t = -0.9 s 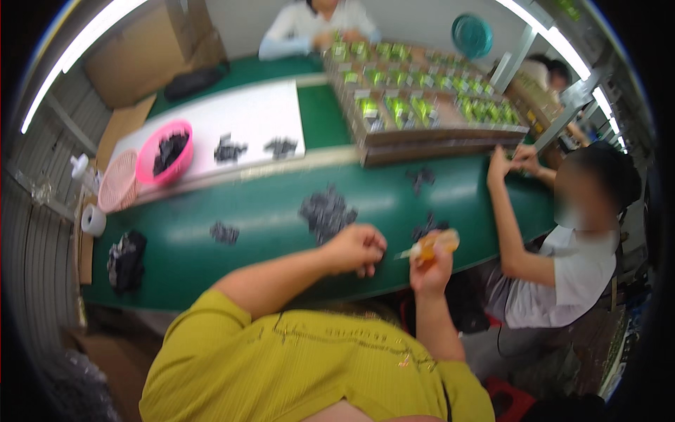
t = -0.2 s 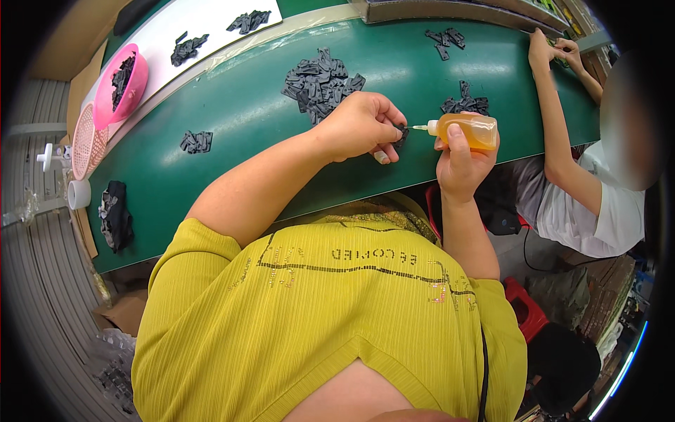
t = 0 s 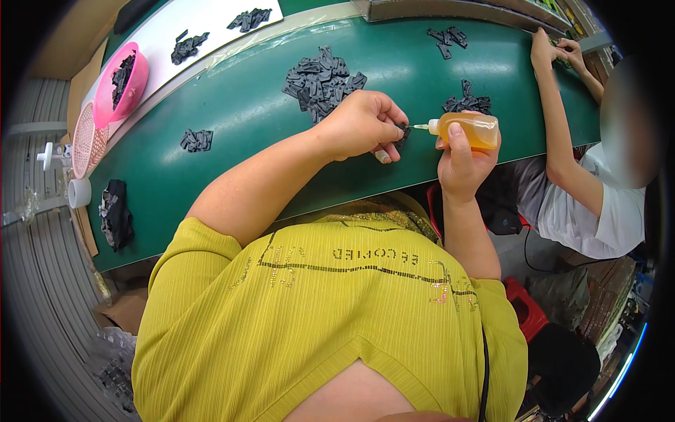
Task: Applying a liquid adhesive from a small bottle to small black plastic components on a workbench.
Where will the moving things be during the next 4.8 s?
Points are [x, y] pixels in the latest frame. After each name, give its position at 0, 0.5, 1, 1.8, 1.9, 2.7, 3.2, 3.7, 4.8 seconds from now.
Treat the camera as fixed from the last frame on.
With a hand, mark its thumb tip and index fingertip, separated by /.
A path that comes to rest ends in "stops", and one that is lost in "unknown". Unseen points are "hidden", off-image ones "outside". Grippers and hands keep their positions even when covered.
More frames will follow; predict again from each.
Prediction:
small squeeze bottle of amber glue: [466, 131] [472, 134] [462, 137] [481, 137] [483, 133] [520, 146] [518, 144] [507, 138] [466, 125]
small black plastic component: [403, 133] [401, 133] [401, 135] [402, 135] [402, 130] [450, 95] hidden hidden hidden
small black plastic component: hidden hidden hidden hidden hidden hidden [355, 74] [402, 121] hidden
left hand: [401, 133]/[403, 126] [401, 131]/[402, 125] [402, 132]/[401, 126] [400, 137]/[403, 131] [399, 132]/[404, 124] [447, 105]/[446, 96] [351, 76]/[340, 70] [400, 126]/[407, 109] unknown
right hand: [456, 126]/[467, 116] [463, 129]/[472, 118] [451, 137]/[461, 120] [479, 138]/[483, 121] [480, 134]/[483, 118] [528, 150]/[521, 135] [526, 147]/[522, 134] [514, 142]/[505, 124] [457, 121]/[464, 112]

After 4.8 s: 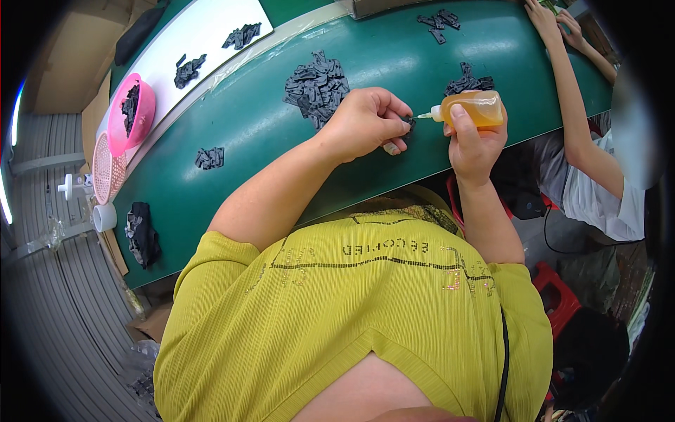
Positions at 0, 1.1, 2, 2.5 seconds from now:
small squeeze bottle of amber glue: [470, 110] [465, 116] [536, 141] [514, 123]
right hand: [460, 107]/[466, 96] [452, 119]/[461, 101] [539, 143]/[533, 121] [512, 124]/[509, 109]

